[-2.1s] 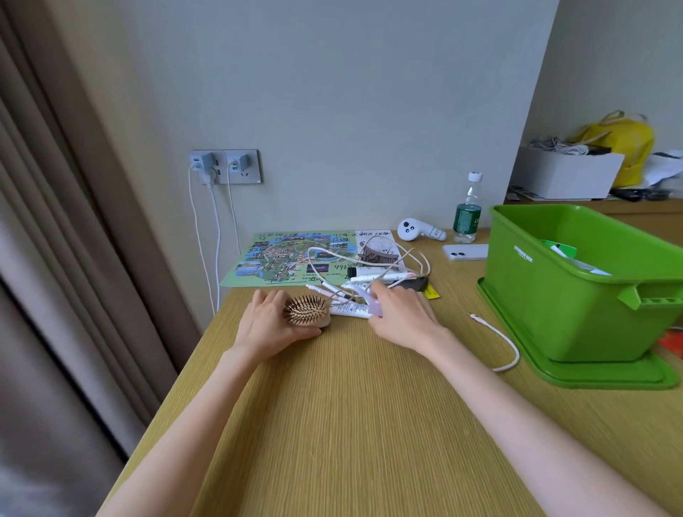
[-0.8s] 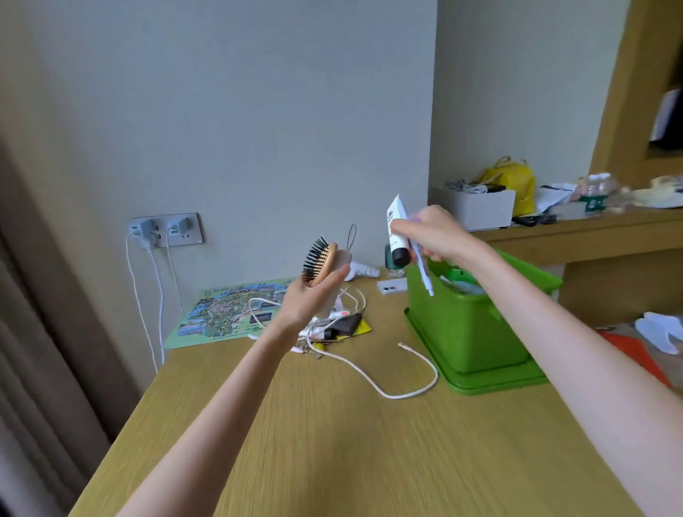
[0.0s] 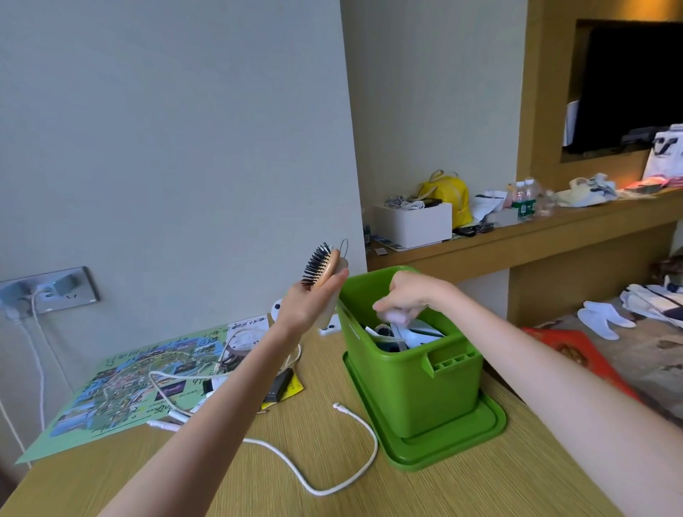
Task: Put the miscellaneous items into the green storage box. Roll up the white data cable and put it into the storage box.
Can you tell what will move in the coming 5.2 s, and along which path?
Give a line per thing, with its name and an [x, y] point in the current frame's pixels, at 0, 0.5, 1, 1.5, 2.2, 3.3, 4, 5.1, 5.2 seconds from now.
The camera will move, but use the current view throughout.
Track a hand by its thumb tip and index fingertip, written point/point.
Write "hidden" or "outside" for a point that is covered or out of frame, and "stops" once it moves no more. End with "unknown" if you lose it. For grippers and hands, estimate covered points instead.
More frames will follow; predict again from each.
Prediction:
wooden hairbrush: [321, 265] [401, 289] [415, 320] [393, 294] [388, 294] stops
white power bank with strap: [332, 298] [399, 303] [438, 322] [414, 315] stops
white data cable: [261, 443] [261, 443] [261, 443] [261, 443] [261, 443] [243, 317] [204, 365] [152, 401] [149, 405]
left hand: [346, 271]/[337, 281] [407, 310]/[385, 284] [396, 327]/[419, 307] [386, 303]/[379, 305] [261, 445]/[277, 437] [195, 339]/[208, 351] [184, 365]/[191, 387] [80, 347]/[116, 347] [72, 350]/[109, 352]
right hand: [376, 305]/[390, 304] [456, 305]/[462, 284] [467, 294]/[459, 290] [454, 302]/[452, 292] [330, 432]/[309, 423] [268, 355]/[264, 370] [210, 345]/[207, 357] [200, 431]/[212, 432] [225, 426]/[232, 426]

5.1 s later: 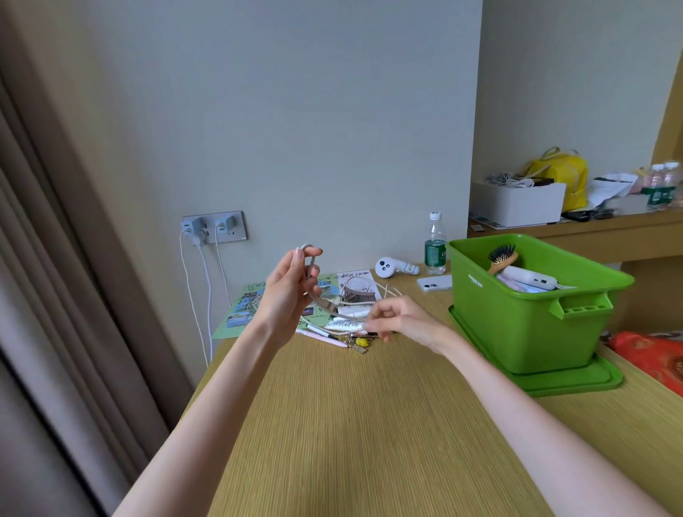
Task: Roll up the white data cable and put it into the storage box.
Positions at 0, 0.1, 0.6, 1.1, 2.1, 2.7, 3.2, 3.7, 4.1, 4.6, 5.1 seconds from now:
white data cable: [323, 303] [319, 306] [346, 281] [362, 273] [352, 269] [307, 266] [360, 281] [376, 281] [357, 263] [361, 260] [328, 266]
left hand: [302, 249]/[323, 253] [298, 251]/[319, 256] [321, 259]/[336, 261] [370, 272]/[381, 295] [352, 262]/[364, 276] [306, 255]/[314, 264] [359, 278]/[370, 285] [378, 276]/[390, 297] [355, 260]/[376, 263] [364, 256]/[376, 269] [326, 249]/[333, 259]
right hand: [362, 327]/[369, 329] [373, 330]/[378, 331] [362, 254]/[359, 257] [366, 260]/[366, 266] [359, 282]/[368, 306] [385, 303]/[387, 310] [375, 268]/[371, 270] [378, 262]/[378, 261] [386, 261]/[385, 276] [366, 269]/[373, 296] [370, 316]/[375, 326]

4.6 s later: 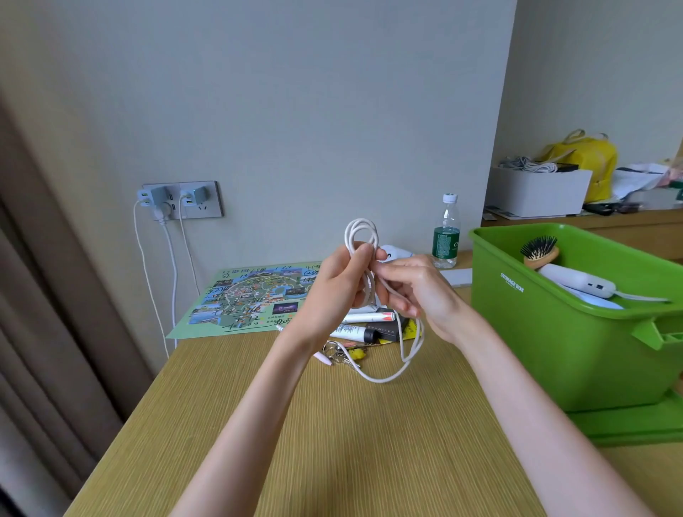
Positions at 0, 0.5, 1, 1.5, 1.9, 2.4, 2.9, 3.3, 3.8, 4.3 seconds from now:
white data cable: [363, 247] [317, 254] [329, 253] [370, 271] [363, 266] [362, 249] [305, 235] [274, 238] [362, 268] [379, 276]
left hand: [369, 242]/[385, 261] [315, 230]/[324, 244] [332, 252]/[336, 275] [376, 264]/[390, 280] [367, 255]/[369, 286] [366, 246]/[386, 263] [310, 222]/[323, 242] [277, 229]/[294, 254] [364, 261]/[373, 282] [385, 279]/[396, 289]
right hand: [371, 260]/[379, 299] [371, 324]/[377, 337] [389, 284]/[389, 295] [381, 250]/[380, 260] [394, 255]/[398, 275] [374, 252]/[377, 293] [362, 318]/[371, 336] [372, 284]/[367, 301] [372, 255]/[374, 265] [382, 280]/[384, 260]

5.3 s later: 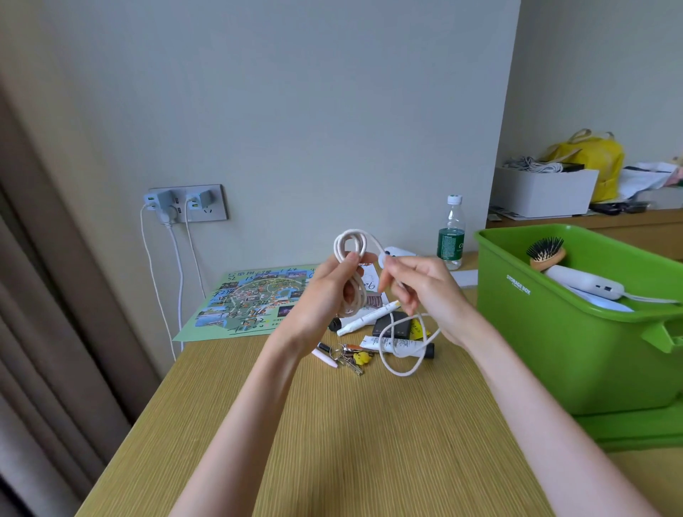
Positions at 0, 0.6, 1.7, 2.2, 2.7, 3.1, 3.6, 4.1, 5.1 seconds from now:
white data cable: [351, 258] [355, 254] [369, 279] [375, 281] [349, 261] [362, 264] [310, 257] [309, 260] [359, 268]
left hand: [356, 250]/[379, 260] [364, 241]/[375, 262] [376, 275]/[383, 293] [383, 278]/[388, 300] [353, 254]/[379, 261] [372, 254]/[388, 271] [310, 240]/[323, 249] [310, 244]/[325, 254] [361, 254]/[372, 278]
right hand: [385, 258]/[380, 290] [375, 271]/[368, 310] [385, 254]/[381, 265] [392, 253]/[405, 261] [392, 265]/[394, 292] [375, 273]/[388, 304] [382, 300]/[388, 296] [395, 316]/[396, 311] [389, 263]/[392, 271]

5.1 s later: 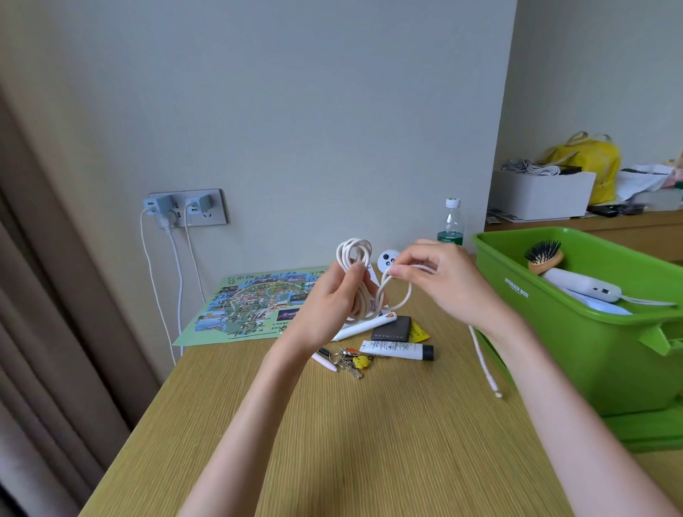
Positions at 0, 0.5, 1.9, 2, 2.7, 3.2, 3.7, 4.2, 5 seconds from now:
white data cable: [357, 272] [328, 260] [334, 269] [344, 274] [334, 257] [313, 251] [376, 301] [356, 275] [353, 263]
left hand: [359, 259]/[370, 282] [330, 247]/[347, 260] [338, 259]/[346, 278] [348, 263]/[359, 283] [338, 238]/[349, 248] [320, 239]/[331, 255] [390, 283]/[397, 308] [370, 261]/[361, 295] [351, 248]/[381, 260]
right hand: [387, 268]/[390, 275] [393, 291]/[392, 282] [394, 289]/[397, 277] [383, 310]/[380, 289] [343, 324]/[341, 326] [386, 317]/[384, 327] [391, 274]/[405, 298] [395, 274]/[397, 267] [374, 260]/[381, 290]

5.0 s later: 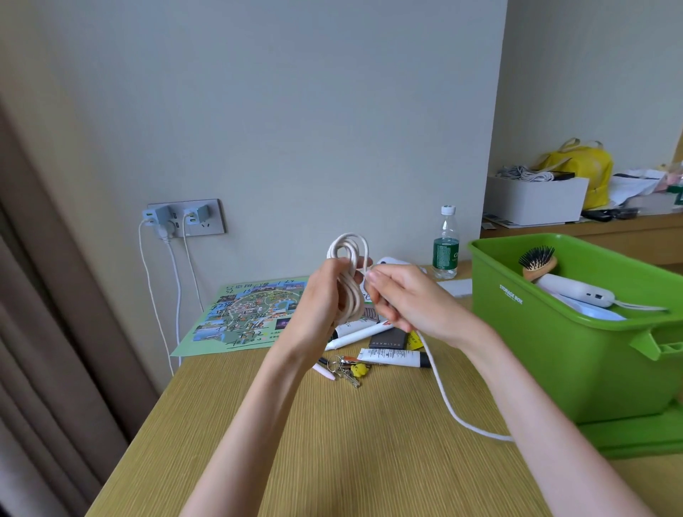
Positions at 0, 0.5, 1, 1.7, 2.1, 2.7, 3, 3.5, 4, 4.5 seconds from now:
white data cable: [349, 273] [349, 267] [290, 269] [369, 305] [382, 332] [385, 279] [356, 270] [333, 274] [346, 271] [363, 262]
left hand: [347, 258]/[376, 269] [349, 250]/[368, 260] [287, 252]/[300, 259] [374, 286]/[392, 292] [402, 322]/[404, 327] [386, 281]/[374, 285] [357, 268]/[346, 269] [331, 262]/[333, 282] [346, 265]/[336, 273] [368, 269]/[353, 268]
right hand: [369, 269]/[377, 299] [365, 272]/[375, 310] [366, 315]/[370, 323] [376, 284]/[389, 280] [377, 297]/[382, 294] [384, 284]/[380, 289] [366, 292]/[372, 289] [364, 277]/[351, 274] [367, 277]/[382, 307] [373, 264]/[367, 287]

